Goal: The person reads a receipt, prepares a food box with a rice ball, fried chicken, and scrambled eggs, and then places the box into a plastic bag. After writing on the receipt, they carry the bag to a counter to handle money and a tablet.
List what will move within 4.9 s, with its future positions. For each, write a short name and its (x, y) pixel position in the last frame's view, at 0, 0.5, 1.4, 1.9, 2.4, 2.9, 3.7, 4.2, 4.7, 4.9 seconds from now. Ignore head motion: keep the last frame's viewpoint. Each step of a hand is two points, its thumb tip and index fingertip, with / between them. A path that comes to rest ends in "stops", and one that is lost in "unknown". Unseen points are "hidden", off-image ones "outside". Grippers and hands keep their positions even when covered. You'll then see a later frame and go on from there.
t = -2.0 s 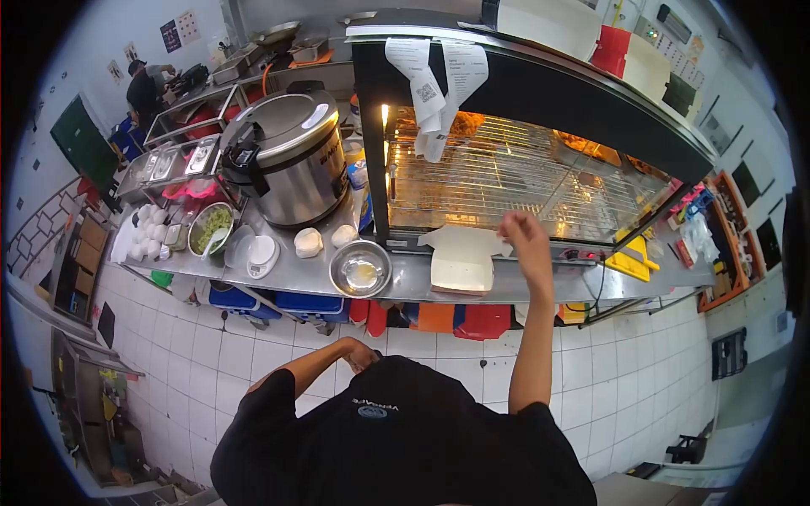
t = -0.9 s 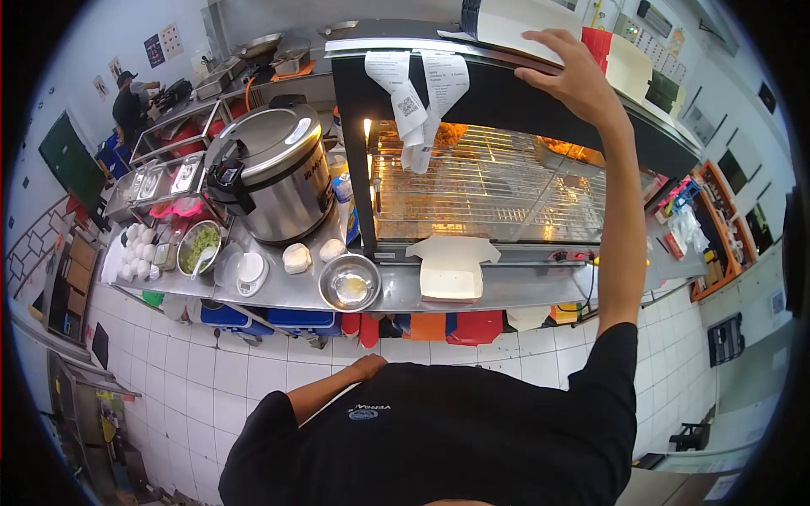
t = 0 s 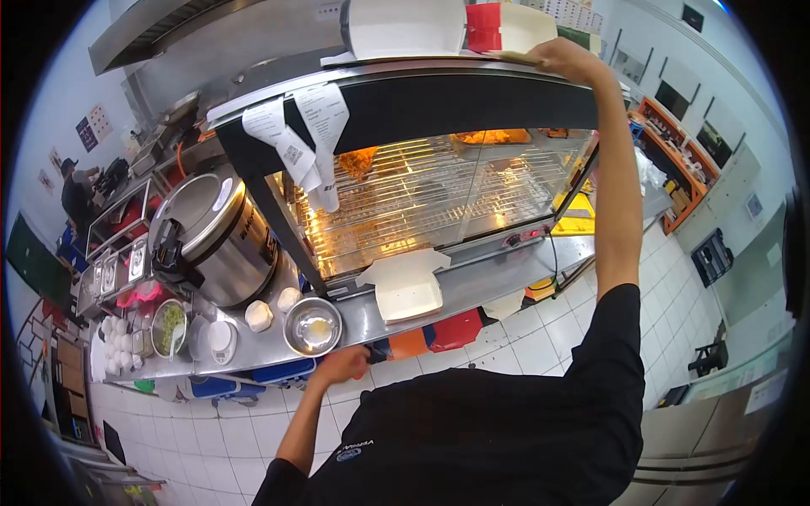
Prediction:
red and cream cardboard food box: (521, 56) (513, 53) (534, 28) (560, 54) (571, 51) (536, 27) (670, 183) (511, 292) (510, 305) (508, 306)
long white paper receipt: (325, 137) (325, 137) (325, 137) (325, 137) (325, 137) (325, 137) (325, 137) (332, 147) (341, 157) (345, 153)
left hand: (367, 369)/(366, 358) (403, 71)/(394, 42) (580, 71)/(575, 63) (558, 46)/(555, 42) (567, 65)/(562, 37) (563, 76)/(551, 63) (413, 124)/(381, 110) (346, 144)/(328, 143) (367, 197)/(356, 179) (370, 207)/(359, 193)
right hand: (542, 66)/(534, 55) (544, 63)/(539, 64) (571, 30)/(562, 27) (565, 48)/(557, 38) (577, 47)/(563, 51) (569, 46)/(568, 45) (722, 237)/(720, 223) (564, 272)/(556, 282) (555, 282)/(549, 292) (552, 285)/(547, 295)

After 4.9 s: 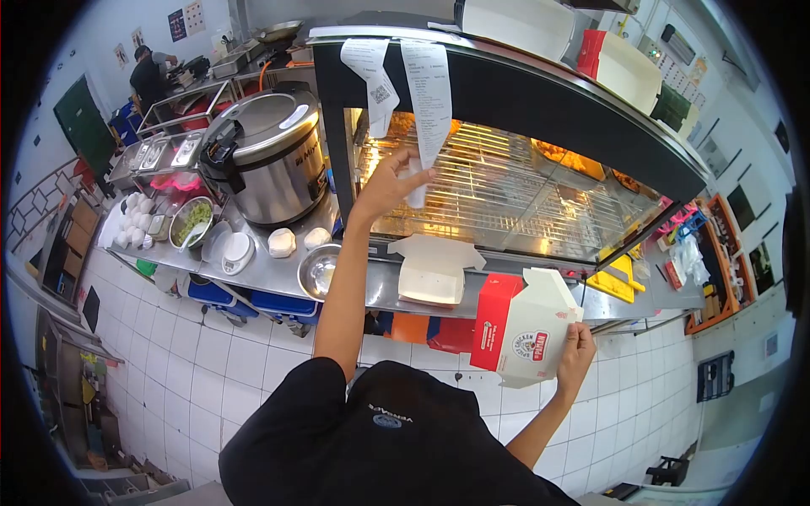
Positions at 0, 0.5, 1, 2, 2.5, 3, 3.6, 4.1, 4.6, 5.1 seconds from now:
red and cream cardboard food box: (524, 326) (515, 337) (509, 338) (507, 343) (506, 345) (501, 349) (493, 345) (490, 332) (496, 333) (576, 370)
long white paper receipt: (430, 116) (423, 123) (429, 125) (425, 126) (426, 126) (422, 113) (430, 114) (425, 86) (425, 86) (591, 247)
left hand: (435, 175)/(429, 159) (413, 181)/(421, 160) (405, 171)/(431, 160) (406, 178)/(427, 172) (404, 176)/(426, 171) (398, 177)/(418, 170) (400, 176)/(419, 169) (383, 188)/(377, 175) (440, 98)/(401, 78) (578, 260)/(581, 250)
right hand: (573, 323)/(564, 331) (561, 333)/(552, 340) (556, 334)/(547, 342) unknown

